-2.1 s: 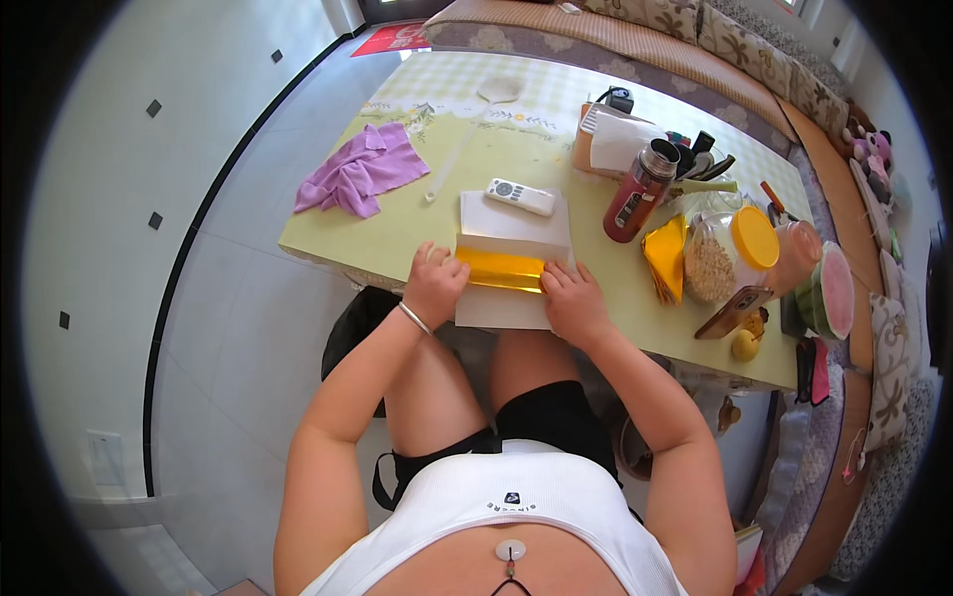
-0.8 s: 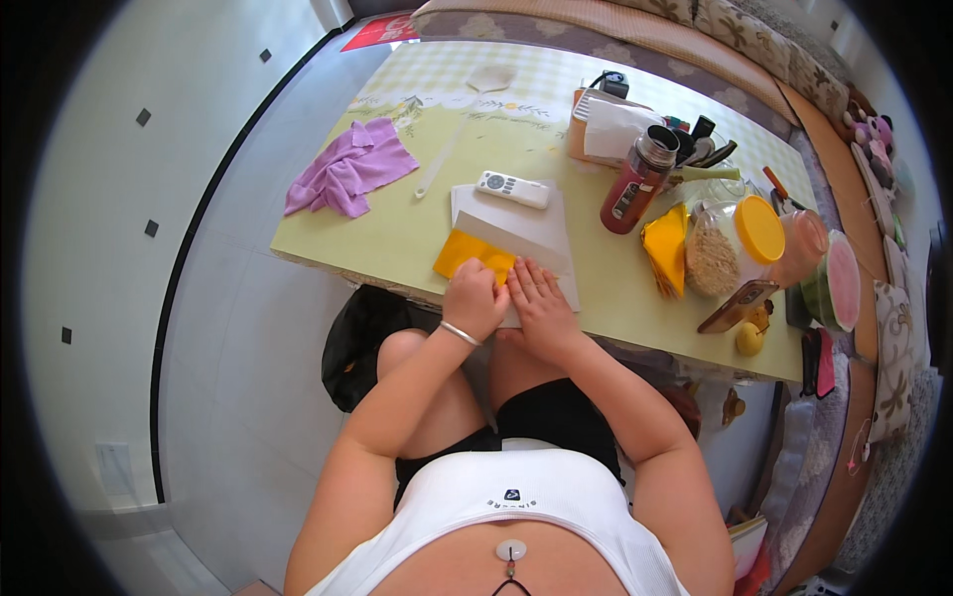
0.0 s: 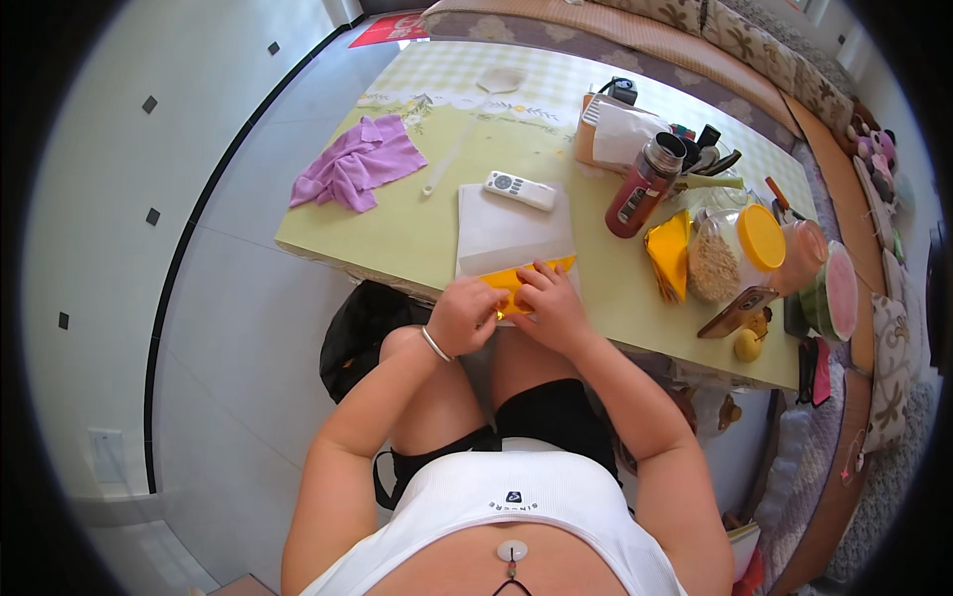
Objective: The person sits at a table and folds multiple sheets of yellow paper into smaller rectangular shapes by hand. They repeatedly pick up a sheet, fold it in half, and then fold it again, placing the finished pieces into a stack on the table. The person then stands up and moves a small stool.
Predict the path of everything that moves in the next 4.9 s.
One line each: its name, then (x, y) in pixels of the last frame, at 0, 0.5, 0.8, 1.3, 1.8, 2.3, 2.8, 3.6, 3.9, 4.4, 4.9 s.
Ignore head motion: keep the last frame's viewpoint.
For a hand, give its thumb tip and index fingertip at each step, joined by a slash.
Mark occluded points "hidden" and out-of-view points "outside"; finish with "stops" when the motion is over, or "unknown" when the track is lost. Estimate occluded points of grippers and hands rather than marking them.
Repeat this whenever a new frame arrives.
gold foil paper sheet with white back: (515, 279) (512, 278) (510, 281) (506, 285) (504, 288) (510, 281) (510, 281) (511, 282) (519, 285) (524, 288) (522, 300)
left hand: (490, 315)/(503, 301) (481, 300)/(481, 284) (469, 307)/(479, 294) (478, 321)/(484, 311) (473, 322)/(475, 315) (478, 282)/(480, 261) (478, 279)/(480, 257) (488, 311)/(492, 290) (499, 286)/(492, 278) (505, 280)/(503, 271) (473, 313)/(478, 292)
right hand: (513, 314)/(522, 299) (502, 314)/(516, 298) (505, 322)/(506, 299) (507, 323)/(507, 296) (508, 320)/(508, 298) (512, 297)/(520, 297) (515, 295)/(518, 283) (512, 298)/(512, 272) (538, 281)/(537, 251) (544, 273)/(524, 248) (566, 309)/(559, 278)

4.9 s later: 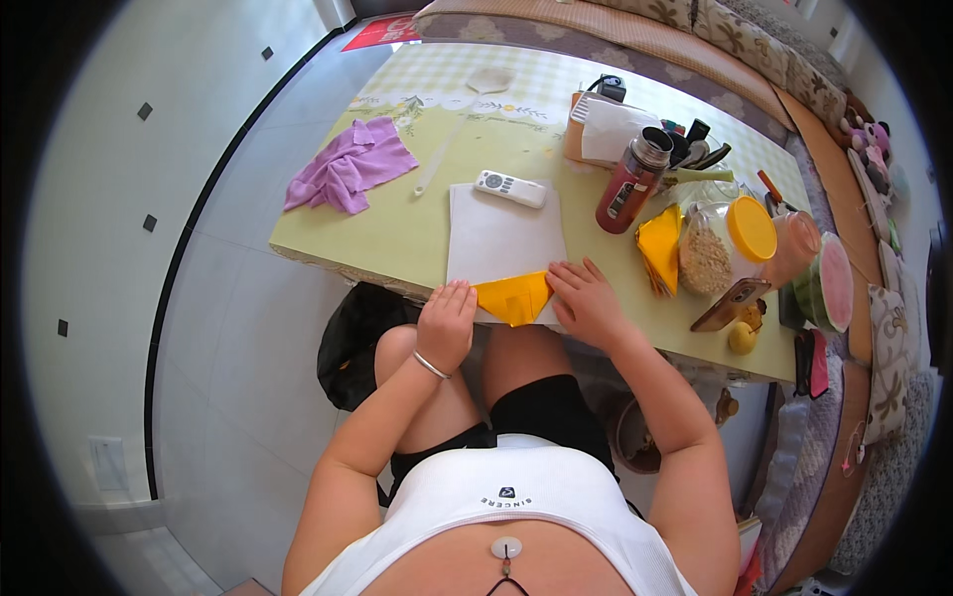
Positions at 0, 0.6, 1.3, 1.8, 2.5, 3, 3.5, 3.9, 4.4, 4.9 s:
gold foil paper sheet with white back: (514, 297) (510, 281) (517, 303) (617, 275) (659, 242) stops
left hand: (466, 310)/(471, 289) (456, 295)/(455, 290) (466, 319)/(467, 312) (592, 302)/(591, 304) (617, 297)/(608, 285) (480, 324)/(484, 295) (480, 308)/(478, 299) (476, 282)/(474, 275) (457, 248)/(447, 258) (459, 246)/(445, 256)
right hand: (559, 304)/(551, 274) (559, 292)/(562, 288) (565, 305)/(563, 302) (677, 301)/(663, 302) (668, 300)/(654, 312) (581, 306)/(590, 288) (545, 330)/(547, 283) (551, 293)/(553, 266) (552, 251)/(564, 262) (552, 251)/(564, 259)

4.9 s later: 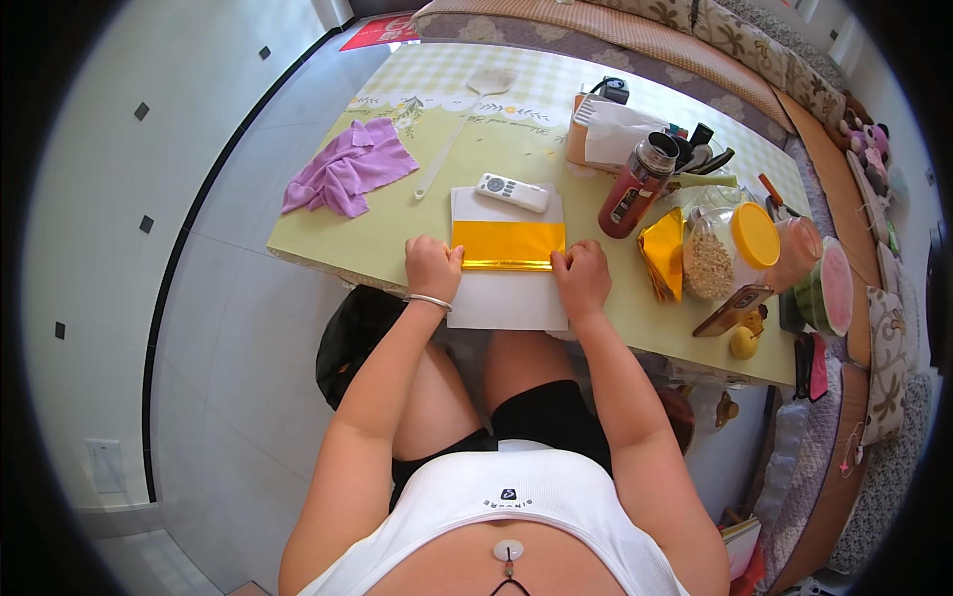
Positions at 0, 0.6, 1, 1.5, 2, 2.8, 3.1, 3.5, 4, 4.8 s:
gold foil paper sheet with white back: (508, 244) (509, 244) (507, 249) (508, 246) (505, 252) (507, 263) (507, 261) (505, 265) (517, 255) (490, 286)
left hand: (460, 250)/(446, 261) (506, 302)/(512, 256) (482, 309)/(472, 254) (462, 244)/(456, 225) (457, 240)/(456, 242) (462, 265)/(455, 250) (480, 272)/(500, 259) (430, 286)/(453, 263) (508, 264)/(503, 266) (471, 264)/(482, 267)
right hand: (555, 256)/(567, 264) (555, 252)/(567, 237) (530, 305)/(550, 254) (551, 250)/(566, 226) (560, 239)/(557, 243) (557, 266)/(564, 263) (511, 286)/(515, 251) (554, 289)/(557, 259) (549, 261)/(548, 252) (549, 316)/(536, 303)

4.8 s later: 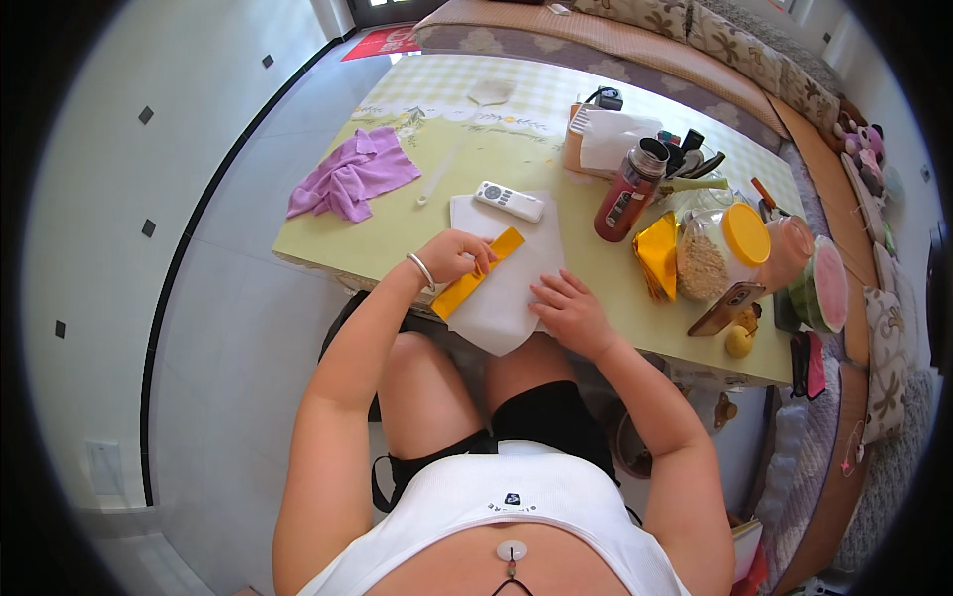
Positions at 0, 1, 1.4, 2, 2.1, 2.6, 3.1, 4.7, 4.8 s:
gold foil paper sheet with white back: (490, 289) (511, 269) (510, 260) (508, 260) (508, 259) (508, 262) (506, 246) stops
left hand: (471, 269)/(482, 271) (478, 270)/(469, 272) (511, 288)/(499, 248) (526, 317)/(511, 261) (527, 318)/(513, 262) (500, 321)/(483, 261) (492, 278)/(485, 268) (507, 271)/(498, 277) (507, 272)/(499, 278)
right hand: (547, 318)/(534, 305) (539, 258)/(549, 260) (534, 245)/(550, 248) (538, 241)/(551, 242) (543, 240)/(555, 234) (535, 294)/(543, 253) (534, 279)/(536, 274) (512, 300)/(521, 258) (505, 312)/(523, 263)

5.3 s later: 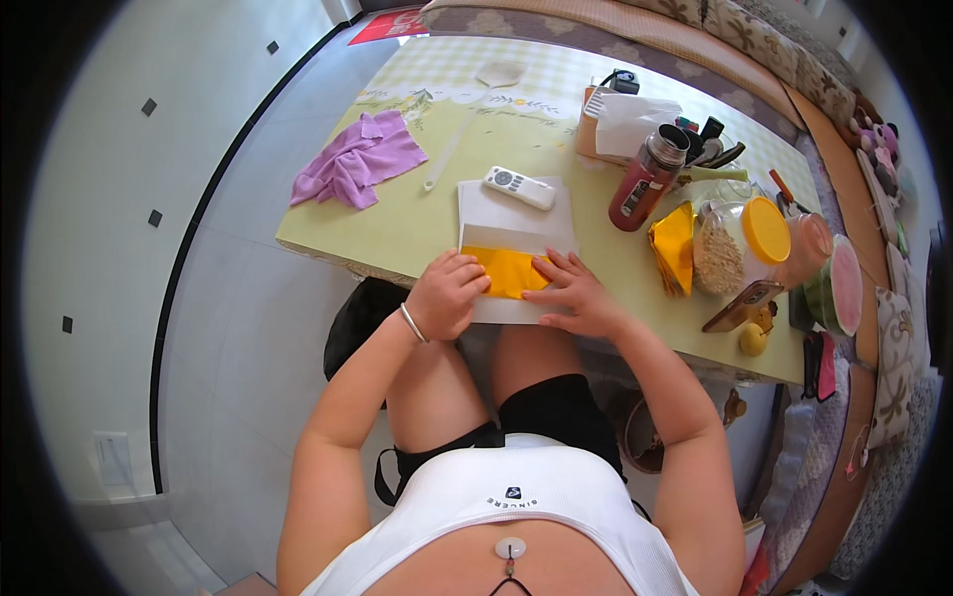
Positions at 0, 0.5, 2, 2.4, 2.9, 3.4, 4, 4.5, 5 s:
gold foil paper sheet with white back: (511, 267) (509, 271) (509, 271) (510, 272) (510, 273) (517, 282) (521, 283) (518, 289) (519, 282)
left hand: (469, 301)/(485, 282) (485, 296)/(489, 286) (484, 272)/(471, 271) (485, 272)/(471, 269) (487, 304)/(490, 276) (515, 297)/(495, 286) (497, 275)/(498, 239) (475, 307)/(477, 282) (468, 295)/(465, 292)
right hand: (544, 322)/(527, 293) (510, 298)/(519, 289) (523, 289)/(513, 267) (522, 288)/(511, 266) (521, 294)/(512, 268) (543, 276)/(538, 245) (546, 258)/(523, 228) (555, 309)/(554, 267) (568, 296)/(570, 290)

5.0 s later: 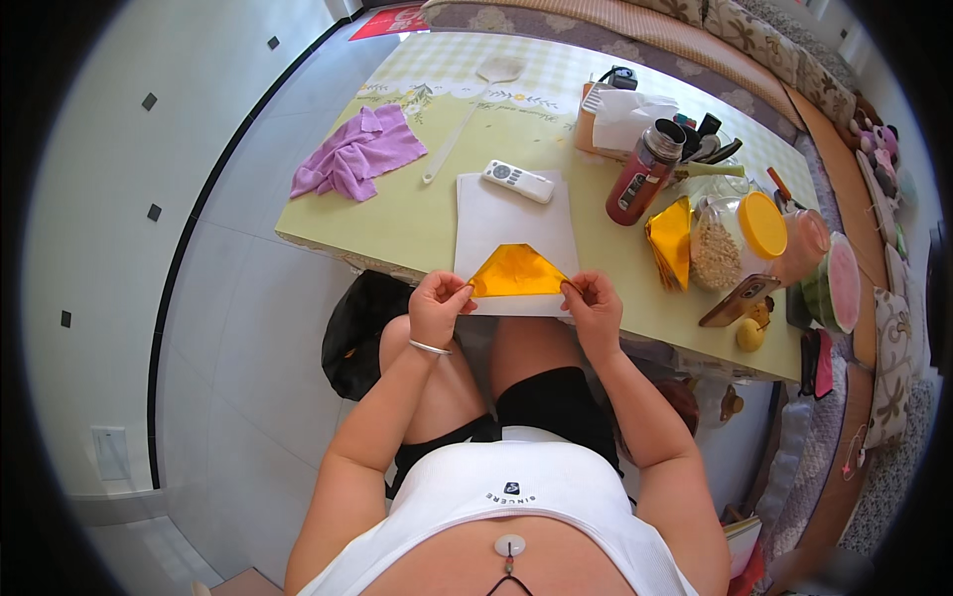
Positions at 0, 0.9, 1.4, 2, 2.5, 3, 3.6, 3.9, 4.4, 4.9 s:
gold foil paper sheet with white back: (517, 273) (520, 289) (671, 254) (655, 244) (668, 232) stops
left hand: (467, 287)/(463, 284) (469, 298)/(467, 293) (627, 266)/(635, 265) (633, 266)/(628, 265) (669, 263)/(670, 273) (538, 278)/(529, 259) (500, 318)/(496, 289) (499, 315)/(493, 304) (499, 300)/(496, 295) (497, 295)/(491, 291)
right hand: (565, 289)/(568, 283) (569, 296)/(565, 295) (614, 292)/(617, 298) (609, 300)/(614, 308) (602, 310)/(610, 319) (611, 298)/(612, 300) (666, 557)/(538, 560) (600, 507)/(573, 494) (550, 308)/(558, 291) (562, 298)/(561, 287)

